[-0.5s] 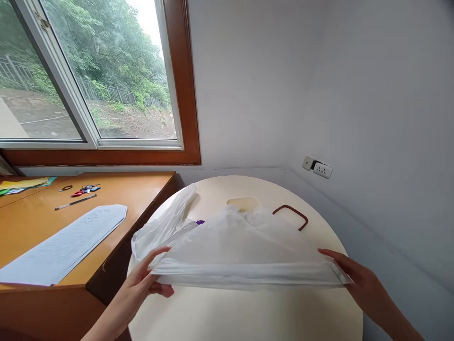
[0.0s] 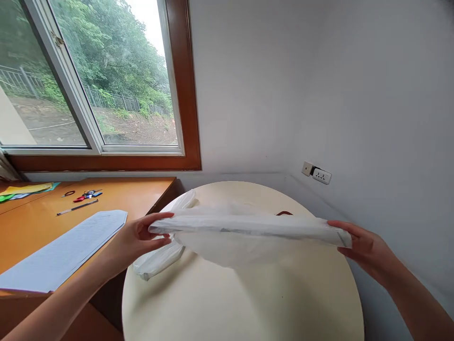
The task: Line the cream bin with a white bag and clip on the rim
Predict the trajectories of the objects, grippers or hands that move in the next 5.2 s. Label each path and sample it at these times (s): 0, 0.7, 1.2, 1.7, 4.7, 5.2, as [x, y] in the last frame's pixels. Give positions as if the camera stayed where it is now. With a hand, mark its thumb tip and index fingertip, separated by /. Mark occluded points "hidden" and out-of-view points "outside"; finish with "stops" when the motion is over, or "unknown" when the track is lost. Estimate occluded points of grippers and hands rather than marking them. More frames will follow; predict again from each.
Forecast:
white bag with crumpled paper: [245, 237] [244, 203] [235, 217] [229, 212] hidden [270, 218]
small cream bin: [237, 213] [237, 213] [237, 213] [237, 213] [227, 204] [224, 186]
left hand: [172, 240]/[175, 217] [168, 172]/[171, 173] [178, 178]/[177, 166] [195, 193]/[192, 195] [226, 207]/[228, 200] [251, 231]/[246, 186]
right hand: [337, 246]/[325, 225] [326, 181]/[316, 178] [295, 176]/[301, 178] [275, 194]/[267, 195] unknown

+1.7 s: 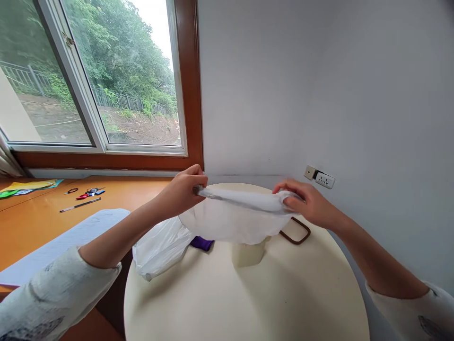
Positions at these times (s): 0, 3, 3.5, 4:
white bag with crumpled paper: [238, 213] hidden [277, 221] [253, 222]
small cream bin: [248, 250] [232, 205] [232, 187] [232, 187]
left hand: [203, 193]/[201, 196] [230, 209]/[232, 202] [258, 234]/[253, 188] [248, 211]/[251, 204]

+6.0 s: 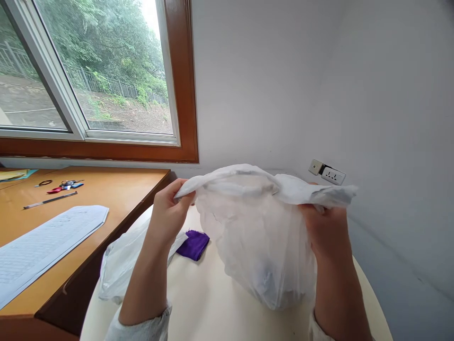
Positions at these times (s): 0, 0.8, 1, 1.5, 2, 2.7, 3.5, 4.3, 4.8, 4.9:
white bag with crumpled paper: [259, 237] [251, 264] [255, 261] [257, 256] [250, 255] [251, 270] [253, 264] [242, 258] [236, 265] [236, 265]
left hand: [196, 191]/[198, 192] [234, 212]/[238, 210] [240, 217]/[241, 195] [259, 253]/[269, 221] [248, 214]/[248, 202] [256, 239]/[261, 229] [254, 232]/[256, 240] [245, 215]/[246, 223] [242, 219]/[248, 225] [242, 220]/[248, 227]
right hand: [295, 196]/[292, 195] [234, 236]/[244, 184] [247, 225]/[240, 192] [257, 217]/[257, 207] [242, 218]/[235, 199] [235, 228]/[236, 189] [267, 194]/[267, 199] [297, 187]/[310, 177] [253, 223]/[243, 193] [252, 224]/[239, 197]

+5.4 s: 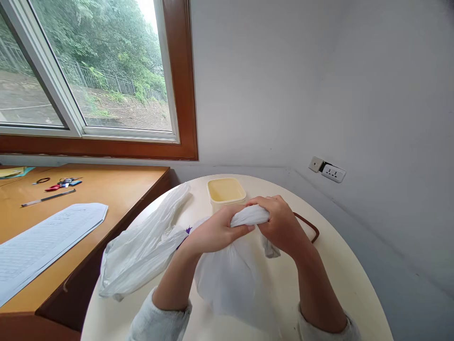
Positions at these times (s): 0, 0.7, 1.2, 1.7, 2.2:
white bag with crumpled paper: [236, 265] [241, 262] [243, 262] [242, 259] [247, 255]
left hand: [253, 226]/[259, 226] [245, 242]/[255, 243] [249, 232]/[254, 242] [249, 231]/[253, 239] [248, 232]/[261, 197]
right hand: [263, 216]/[246, 213] [264, 203]/[256, 199] [265, 199]/[260, 197] [269, 198]/[264, 196] [278, 195]/[274, 195]

